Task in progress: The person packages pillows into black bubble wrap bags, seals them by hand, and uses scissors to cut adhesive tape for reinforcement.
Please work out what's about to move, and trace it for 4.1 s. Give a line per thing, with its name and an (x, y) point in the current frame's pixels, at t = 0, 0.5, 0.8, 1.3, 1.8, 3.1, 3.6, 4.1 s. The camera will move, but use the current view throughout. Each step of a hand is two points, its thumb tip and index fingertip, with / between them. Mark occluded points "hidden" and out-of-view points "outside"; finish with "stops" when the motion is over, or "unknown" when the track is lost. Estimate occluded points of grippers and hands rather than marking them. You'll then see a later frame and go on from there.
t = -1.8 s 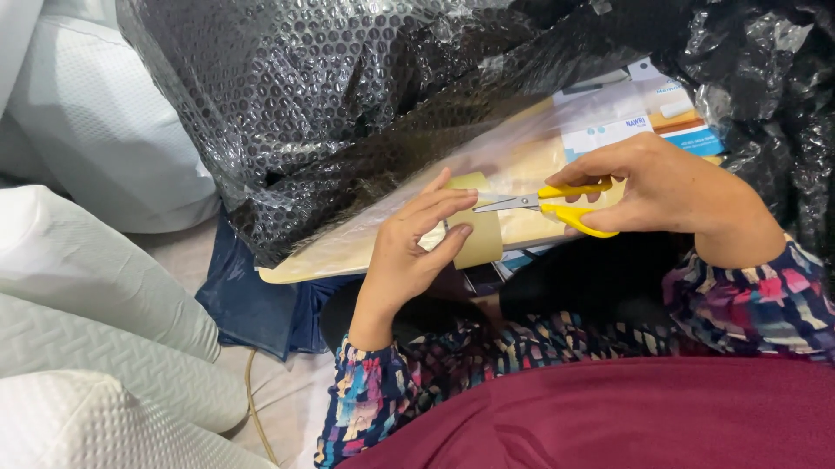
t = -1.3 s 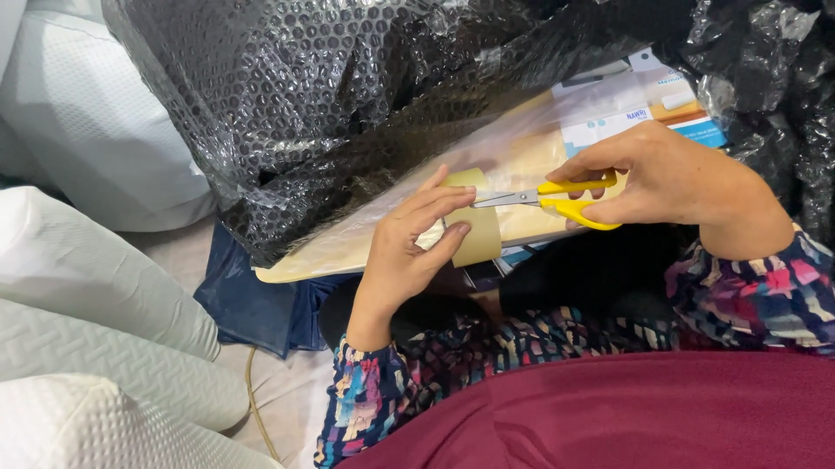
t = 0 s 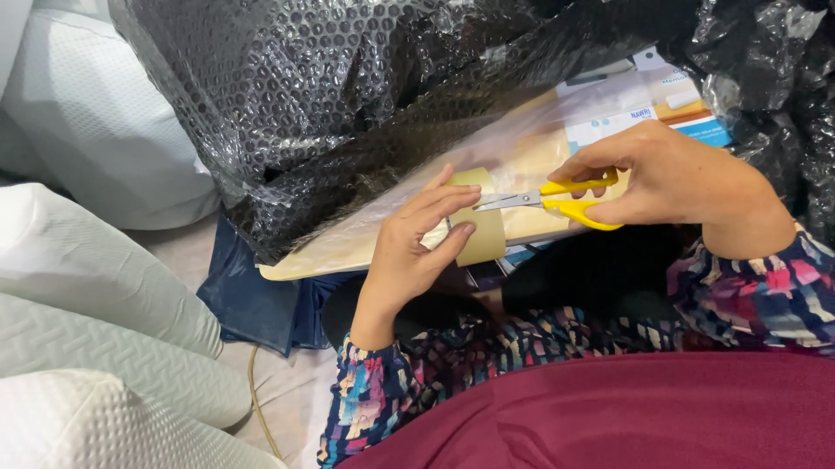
yellow-handled scissors: (549, 198) (547, 202) (547, 200) (531, 200) (529, 196) (538, 178) (573, 164) (573, 164)
left hand: (471, 226)/(478, 201) (471, 226)/(479, 199) (471, 224)/(481, 198) (470, 225)/(480, 200) (469, 223)/(479, 197) (471, 224)/(462, 167) (470, 216)/(461, 165) (491, 222)/(459, 163)
right hand: (592, 207)/(556, 182) (592, 210)/(558, 184) (588, 209)/(553, 180) (571, 210)/(539, 182) (570, 204)/(538, 182) (553, 192)/(545, 168) (508, 227)/(505, 192) (483, 200)/(485, 200)

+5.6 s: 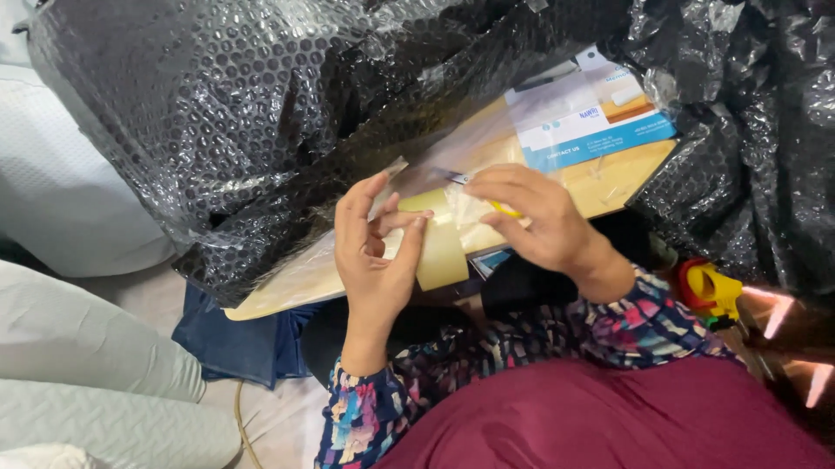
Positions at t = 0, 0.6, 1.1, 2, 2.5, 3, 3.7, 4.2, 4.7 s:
roll of clear packing tape: (432, 240) (436, 230) (437, 233) (438, 235) (524, 181) (619, 97) (609, 105) stops
small strip of clear tape: (395, 167) (392, 159) (396, 162) (397, 165) (495, 93) (519, 91) (471, 162) (411, 190) (340, 183)
left hand: (419, 218)/(380, 173) (425, 207)/(386, 171) (428, 213)/(381, 169) (430, 218)/(383, 173) (522, 167)/(478, 101) (536, 162)/(501, 101) (483, 218)/(461, 164) (412, 251)/(414, 241) (328, 186)/(302, 144)
right hand: (480, 214)/(469, 193) (599, 168)/(603, 172) (472, 218)/(468, 207) (465, 188)/(471, 151) (539, 210)/(568, 143) (604, 120)/(635, 81) (479, 159)/(472, 149) (417, 161)/(413, 171) (351, 153)/(345, 158)

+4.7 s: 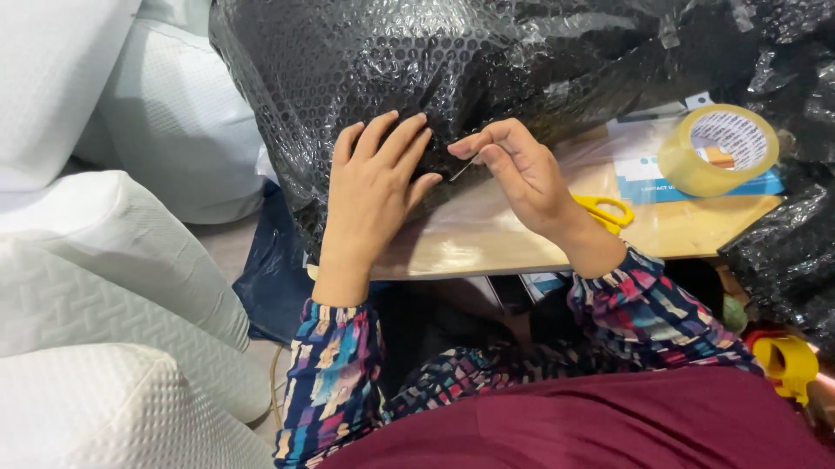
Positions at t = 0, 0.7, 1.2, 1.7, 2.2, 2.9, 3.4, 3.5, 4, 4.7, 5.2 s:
small strip of clear tape: (463, 169) (440, 180) (437, 153) (412, 136) (419, 138) (448, 137) (420, 141) (421, 140) (411, 136) (410, 133) (402, 153)
left hand: (443, 172)/(429, 130) (419, 144)/(410, 142) (397, 152)/(386, 156) (389, 149)/(390, 152) (392, 152)/(396, 145) (421, 155)/(417, 148) (400, 150)/(395, 136) (397, 148)/(394, 135) (390, 149)/(387, 133) (390, 150)/(386, 136) (386, 148)/(387, 149)
right hand: (482, 144)/(472, 148) (460, 160)/(451, 148) (462, 141)/(450, 141) (434, 139)/(430, 132) (447, 132)/(436, 135) (473, 125)/(460, 126) (447, 144)/(441, 135) (450, 141)/(442, 130) (432, 134)/(431, 128) (431, 132)/(429, 124) (414, 153)/(414, 153)

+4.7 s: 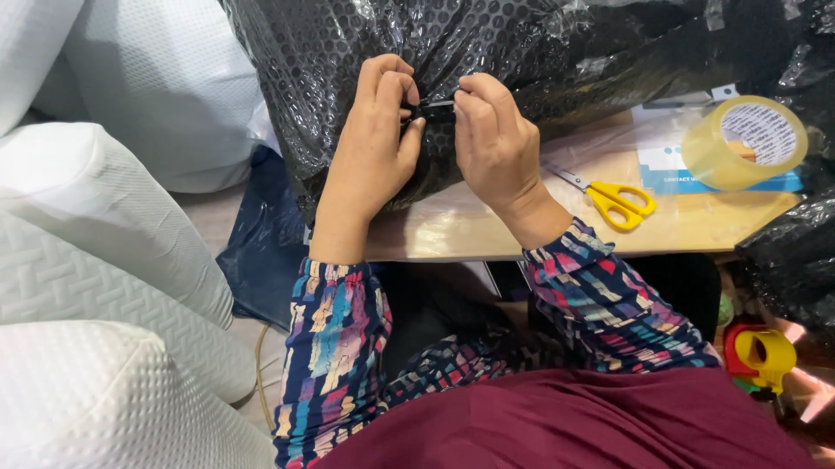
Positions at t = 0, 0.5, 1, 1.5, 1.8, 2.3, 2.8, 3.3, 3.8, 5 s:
small strip of clear tape: (438, 103) (428, 125) (439, 104) (422, 121) (419, 123) (431, 116) (440, 116) (443, 113) (442, 115) (456, 111)
left hand: (414, 121)/(413, 105) (410, 119)/(412, 119) (416, 123)/(413, 112) (414, 125)/(405, 113) (408, 124)/(406, 118) (418, 125)/(412, 123) (416, 125)/(419, 123) (415, 132)/(420, 117) (418, 122)/(412, 108) (436, 120)/(435, 117)
right hand: (462, 104)/(461, 94) (442, 126)/(441, 126) (466, 99)/(465, 93) (443, 114)/(441, 107) (443, 120)/(440, 116) (457, 110)/(452, 106) (466, 111)/(459, 101) (468, 110)/(458, 100) (469, 110)/(455, 99) (495, 106)/(480, 92)

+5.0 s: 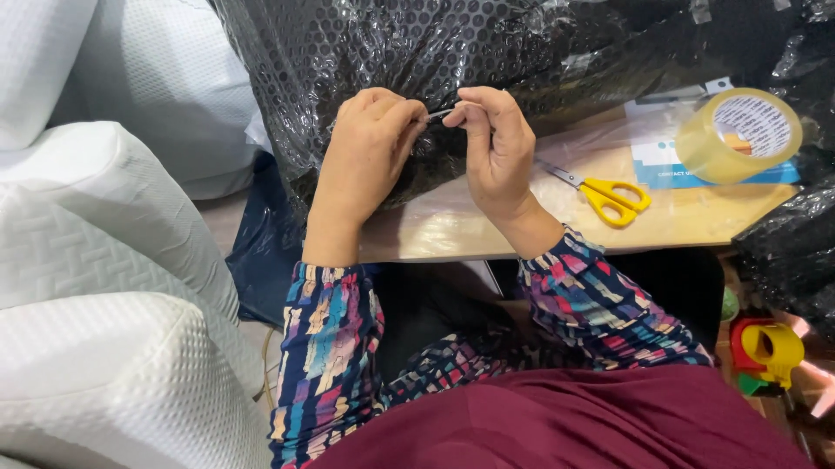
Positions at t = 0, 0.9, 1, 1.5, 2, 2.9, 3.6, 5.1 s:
small strip of clear tape: (440, 113) (427, 112) (425, 107) (424, 115) (419, 121) (416, 116) (411, 112) hidden
left hand: (422, 122)/(421, 120) (420, 131)/(419, 130) (423, 125)/(419, 127) (417, 107)/(414, 132) (411, 112)/(407, 128) (409, 107)/(405, 122) (404, 107)/(391, 108) (517, 78)/(500, 3)
right hand: (476, 108)/(461, 94) (465, 110)/(453, 100) (461, 111)/(449, 100) (445, 123)/(443, 116) (428, 133)/(432, 121) (423, 125)/(425, 133) (424, 136)/(421, 129) (512, 48)/outside

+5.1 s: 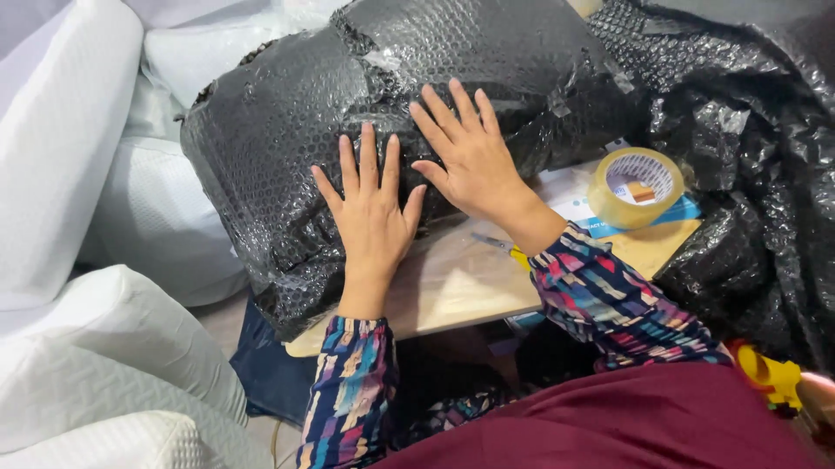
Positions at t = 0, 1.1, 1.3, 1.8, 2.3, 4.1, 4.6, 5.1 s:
pillow in black bubble wrap: (404, 134) (404, 134) (404, 134) (417, 125) (427, 122) (338, 173) (213, 312) (314, 199)
left hand: (424, 183)/(395, 134) (387, 176)/(344, 125) (280, 216)/(234, 186) (225, 237)/(214, 227) (224, 245)/(234, 227) (218, 286)/(214, 270) outside (219, 381)/(189, 373)
right hand: (411, 163)/(411, 105) (452, 62)/(458, 27) (510, 67)/(520, 18) (558, 137)/(572, 114) (528, 140)/(513, 135) unknown

